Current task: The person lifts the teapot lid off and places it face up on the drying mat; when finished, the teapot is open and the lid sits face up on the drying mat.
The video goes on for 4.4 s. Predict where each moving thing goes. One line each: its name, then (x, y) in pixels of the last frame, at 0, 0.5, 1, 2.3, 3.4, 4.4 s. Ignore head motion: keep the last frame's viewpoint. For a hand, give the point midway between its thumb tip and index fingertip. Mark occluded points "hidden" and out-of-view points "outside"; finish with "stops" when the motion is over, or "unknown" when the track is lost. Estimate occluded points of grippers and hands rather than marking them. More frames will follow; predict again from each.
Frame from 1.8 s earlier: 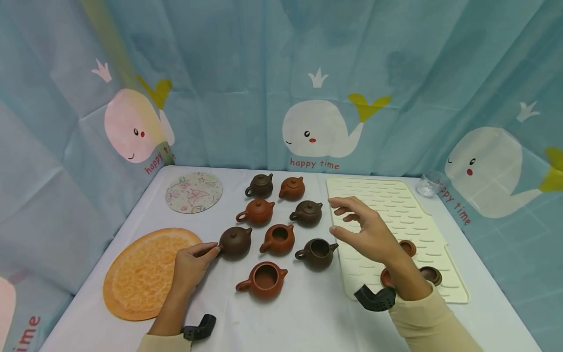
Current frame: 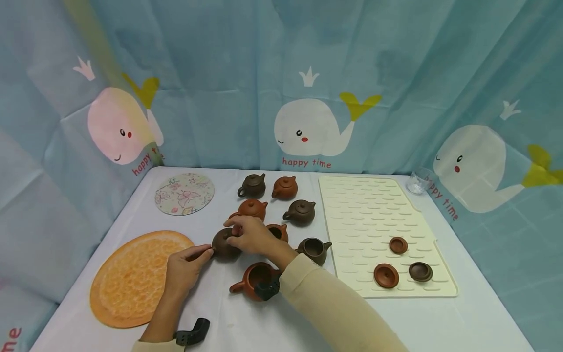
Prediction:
dark brown teapot lid: (225, 238) (225, 237) (225, 237) (233, 222) (284, 227) (344, 228)
right hand: (219, 234) (216, 238) (216, 236) (231, 215) (277, 228) (340, 229)

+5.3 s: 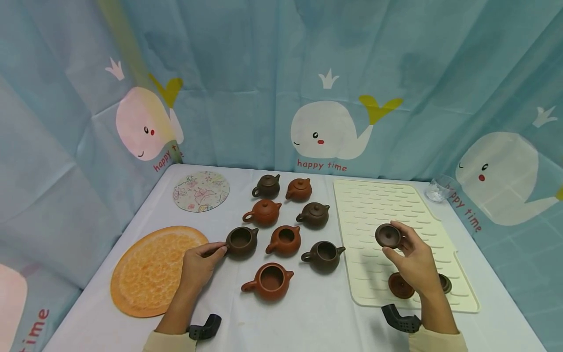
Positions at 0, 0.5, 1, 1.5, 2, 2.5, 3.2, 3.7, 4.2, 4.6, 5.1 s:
dark brown teapot lid: (388, 236) (390, 241) (385, 250) stops
right hand: (384, 237) (384, 242) (381, 251) (381, 255) (383, 256) (392, 244) (400, 220) (366, 202) (336, 193) (319, 196) (313, 204)

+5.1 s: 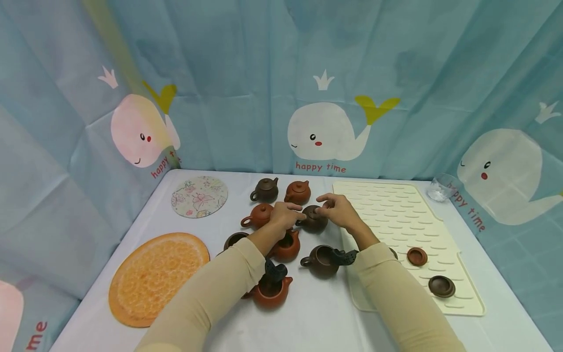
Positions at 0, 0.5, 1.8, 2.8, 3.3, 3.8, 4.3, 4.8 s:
small dark brown teapot lid: (314, 212) (313, 212) (319, 199) (335, 200) (354, 202) (381, 205) (400, 213) (408, 222)
right hand: (311, 207) (309, 212) (316, 197) (327, 200) (346, 203) (372, 205) (393, 212) (402, 223)

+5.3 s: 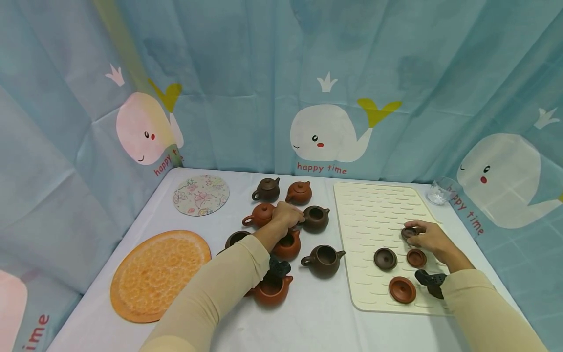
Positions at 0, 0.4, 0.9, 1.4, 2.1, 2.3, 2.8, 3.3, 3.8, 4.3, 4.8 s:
left hand: (299, 219) (299, 219) (299, 219) (298, 213) (279, 196) (269, 193) (249, 203) (243, 214) stops
right hand: (403, 235) (401, 236) (404, 235) (409, 228) (411, 218) (406, 215) (391, 213) (366, 214) (329, 209) (298, 203) (270, 202)

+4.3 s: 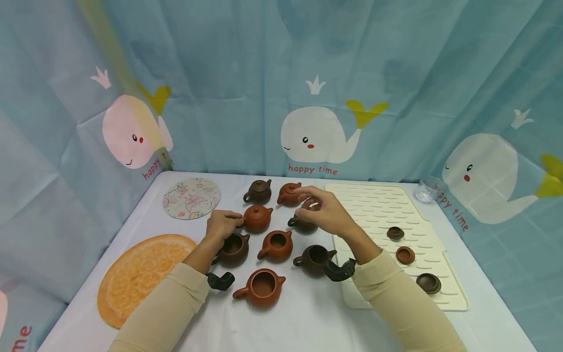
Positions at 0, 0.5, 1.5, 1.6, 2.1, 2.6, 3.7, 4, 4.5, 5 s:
red clay teapot lid: (257, 211) (257, 211) (255, 210) (255, 211) (255, 210) (257, 206) (269, 197) (276, 192) (296, 194) (322, 194)
right hand: (290, 203) (262, 204) (247, 209) (247, 211) (248, 210) (256, 209) (262, 191) (267, 190) (286, 194) (314, 195)

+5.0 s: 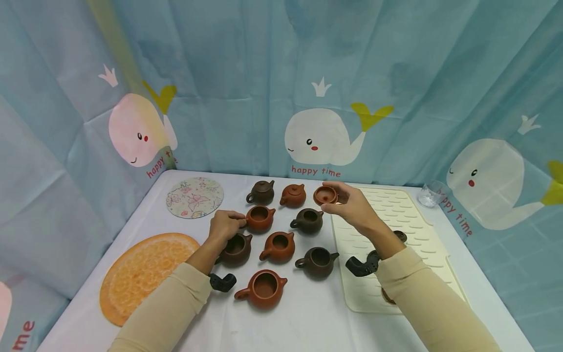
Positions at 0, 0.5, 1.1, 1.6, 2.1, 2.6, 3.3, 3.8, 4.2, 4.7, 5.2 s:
red clay teapot lid: (325, 196) (350, 203) (364, 213) (371, 225) (372, 233) stops
left hand: (238, 221) (237, 221) (238, 221) (237, 221) (238, 221) (238, 220) (237, 195) (252, 188) (263, 189) (273, 187) (279, 189)
right hand: (317, 197) (344, 202) (358, 214) (364, 225) (367, 234) (369, 235) (376, 215) (363, 200) (343, 195) (323, 188) (307, 183)

